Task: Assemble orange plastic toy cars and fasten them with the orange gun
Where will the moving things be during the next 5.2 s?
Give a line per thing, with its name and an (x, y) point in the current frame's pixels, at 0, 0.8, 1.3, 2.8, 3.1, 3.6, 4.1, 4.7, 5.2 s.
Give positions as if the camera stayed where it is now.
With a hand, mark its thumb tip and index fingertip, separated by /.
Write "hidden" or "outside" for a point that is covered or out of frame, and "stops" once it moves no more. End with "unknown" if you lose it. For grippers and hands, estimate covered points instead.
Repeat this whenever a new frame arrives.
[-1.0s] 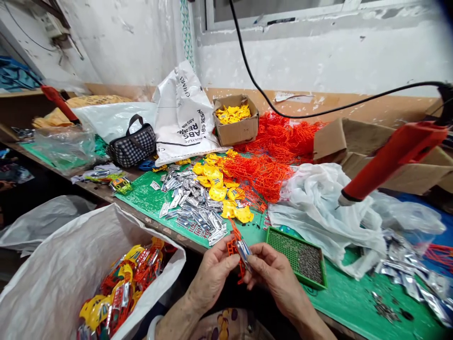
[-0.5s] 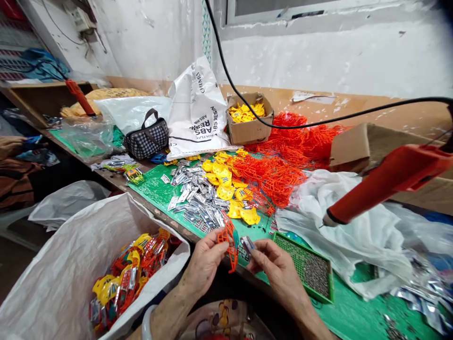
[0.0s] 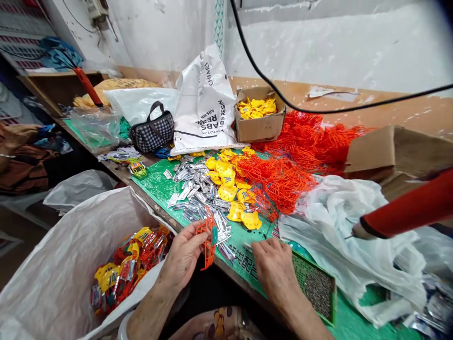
orange toy car frame: (208, 241) (225, 247) (224, 246) (254, 240) (264, 243) (266, 251) (266, 251) (271, 255) (270, 254)
left hand: (211, 233)/(208, 223) (233, 240)/(235, 234) (233, 238)/(234, 233) (251, 261)/(266, 253) (252, 261)/(273, 263) (260, 275)/(278, 268) (265, 279)/(279, 268) (269, 285)/(279, 274) (271, 285)/(278, 273)
right hand: (255, 253)/(252, 259) (244, 205)/(247, 203) (242, 204)/(244, 203) (259, 261)/(260, 259) (268, 269)/(270, 268) (272, 283)/(274, 282) (273, 281)/(274, 280) (279, 288)/(280, 285) (275, 284)/(277, 282)

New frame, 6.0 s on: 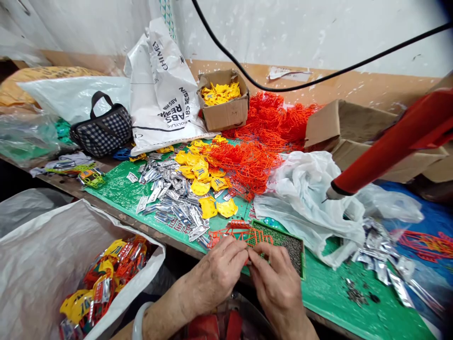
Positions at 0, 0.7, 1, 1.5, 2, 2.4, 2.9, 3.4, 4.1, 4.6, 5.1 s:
orange toy car frame: (241, 236) (245, 241) (245, 242) (245, 244) (247, 245) (245, 248) (246, 253) (248, 253) (250, 255) (236, 281) (221, 293)
silver toy side panel: hidden (246, 261) (247, 263) (246, 264) (249, 266) (246, 269) (249, 273) (248, 276) (243, 277) (240, 277) (226, 269)
orange electric screwdriver gun: (393, 146) (393, 146) (393, 146) (393, 146) (393, 146) (393, 146) (393, 146) (393, 146) (393, 146) (393, 146) (395, 158)
left hand: (244, 262)/(252, 264) (230, 256)/(242, 263) (231, 255)/(241, 264) (227, 258)/(240, 257) (235, 259)/(244, 260) (237, 264)/(241, 268) (234, 268)/(243, 276) (240, 272)/(242, 277) (237, 277)/(249, 284) (236, 299)/(246, 298) (232, 280)/(232, 282)
right hand: (257, 261)/(243, 251) (262, 262)/(253, 254) (261, 262)/(252, 253) (260, 264)/(252, 257) (261, 265)/(253, 257) (254, 268)/(249, 264) (250, 271)/(253, 271) (254, 271)/(253, 269) (258, 279)/(252, 278) (245, 280)/(248, 261) (361, 160)/(381, 144)

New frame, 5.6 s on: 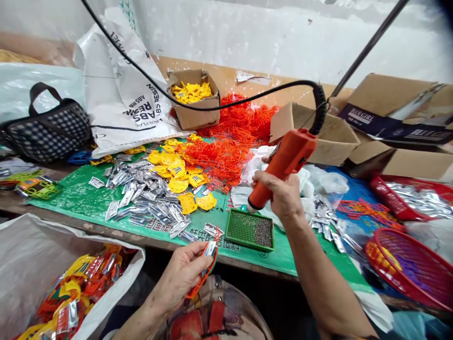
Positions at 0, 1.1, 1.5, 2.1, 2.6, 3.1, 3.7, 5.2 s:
orange toy car frame: (205, 272) (209, 264) (209, 263) (209, 267) (209, 266) (209, 267) (207, 259) (205, 258)
silver toy side panel: (209, 251) (215, 245) (214, 244) (215, 245) (215, 246) (215, 244) (209, 238) (209, 246)
orange electric screwdriver gun: (281, 168) (263, 191) (261, 192) (288, 186) (278, 188) (277, 193) (272, 193) (291, 184)
left hand: (217, 258)/(218, 256) (221, 251)/(221, 252) (219, 250)/(221, 252) (222, 254)/(227, 250) (224, 254)/(225, 252) (225, 253)/(230, 245) (216, 241)/(219, 237) (214, 233)/(215, 246)
right hand: (255, 172)/(262, 162) (238, 202)/(241, 203) (235, 204)/(241, 204) (250, 204)/(259, 177) (236, 210)/(246, 187) (229, 219)/(239, 194) (242, 204)/(248, 205) (253, 200)/(261, 176)

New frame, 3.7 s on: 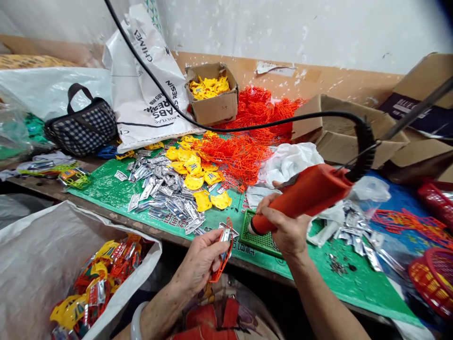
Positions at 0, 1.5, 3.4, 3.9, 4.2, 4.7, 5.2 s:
orange toy car frame: (222, 260) (220, 258) hidden (218, 263) (218, 261) (212, 245) (200, 250)
silver toy side panel: (224, 238) (225, 247) hidden (224, 247) (214, 257) (198, 248) hidden
yellow toy car hood: (221, 199) (221, 199) (221, 199) (221, 199) (221, 199) (218, 204) (232, 226)
orange electric screwdriver gun: (301, 198) hidden hidden hidden (314, 164) (381, 124) (381, 124)
left hand: (232, 243)/(234, 238) (231, 234)/(231, 247) unknown
right hand: (261, 207)/(268, 208) (279, 205)/(290, 179) (225, 242)/(236, 248) (257, 229)/(271, 193) (274, 175)/(279, 176) (226, 210)/(216, 208) (229, 226)/(219, 218)

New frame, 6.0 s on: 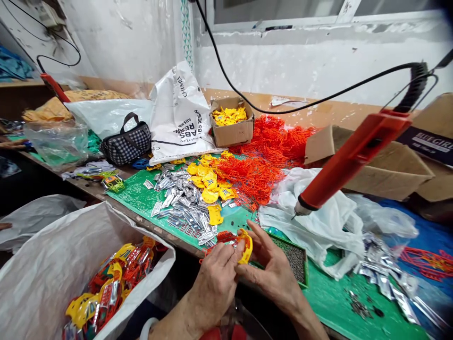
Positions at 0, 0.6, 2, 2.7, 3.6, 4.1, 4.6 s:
orange toy car frame: (223, 244) (227, 249) (226, 248) (229, 295) (228, 298) (229, 301) (224, 306)
yellow toy car hood: (245, 246) (257, 262) (251, 256) (236, 255) (238, 256) (239, 260) (233, 264)
left hand: (233, 264)/(250, 241) (242, 272)/(258, 250) (235, 271)/(253, 255) (230, 242)/(239, 253) (236, 253)/(238, 259) (244, 267)/(247, 267) (237, 267)/(237, 274)
right hand: (236, 267)/(244, 223) (250, 287)/(256, 241) (243, 278)/(251, 239) (234, 255)/(227, 249) (237, 263)/(230, 248) (236, 270)/(233, 247) (340, 228)/(370, 209)

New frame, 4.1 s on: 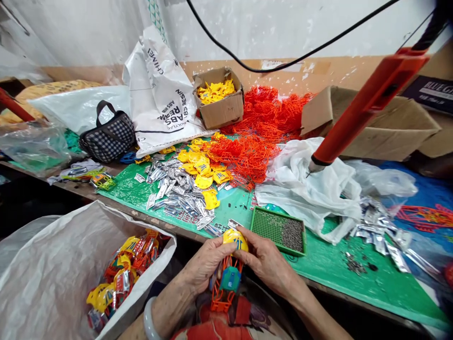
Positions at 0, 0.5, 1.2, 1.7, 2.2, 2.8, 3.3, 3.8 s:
orange toy car frame: (228, 279) (223, 283) (233, 285) (241, 280) (241, 277) (241, 280) (242, 287) (243, 291)
yellow toy car hood: (235, 241) (229, 245) (236, 246) (242, 248) (243, 246) (242, 246) (243, 248) (243, 251)
orange electric screwdriver gun: (367, 108) (367, 108) (316, 146) (308, 182) (304, 183) (301, 186) (322, 177) (321, 194)
left hand: (240, 246)/(244, 246) (234, 247)/(235, 253) (241, 246)/(244, 252) (248, 247)/(249, 259) (249, 246)/(250, 257) (248, 246)/(250, 256) (250, 249)/(251, 258) (251, 250)/(253, 256)
right hand: (233, 249)/(230, 228) (336, 197)/(368, 173) (267, 187)/(276, 180) (261, 212)/(267, 206) (259, 211)/(263, 207) (257, 213)/(261, 209) (262, 211)/(268, 206) (251, 227)/(257, 221)

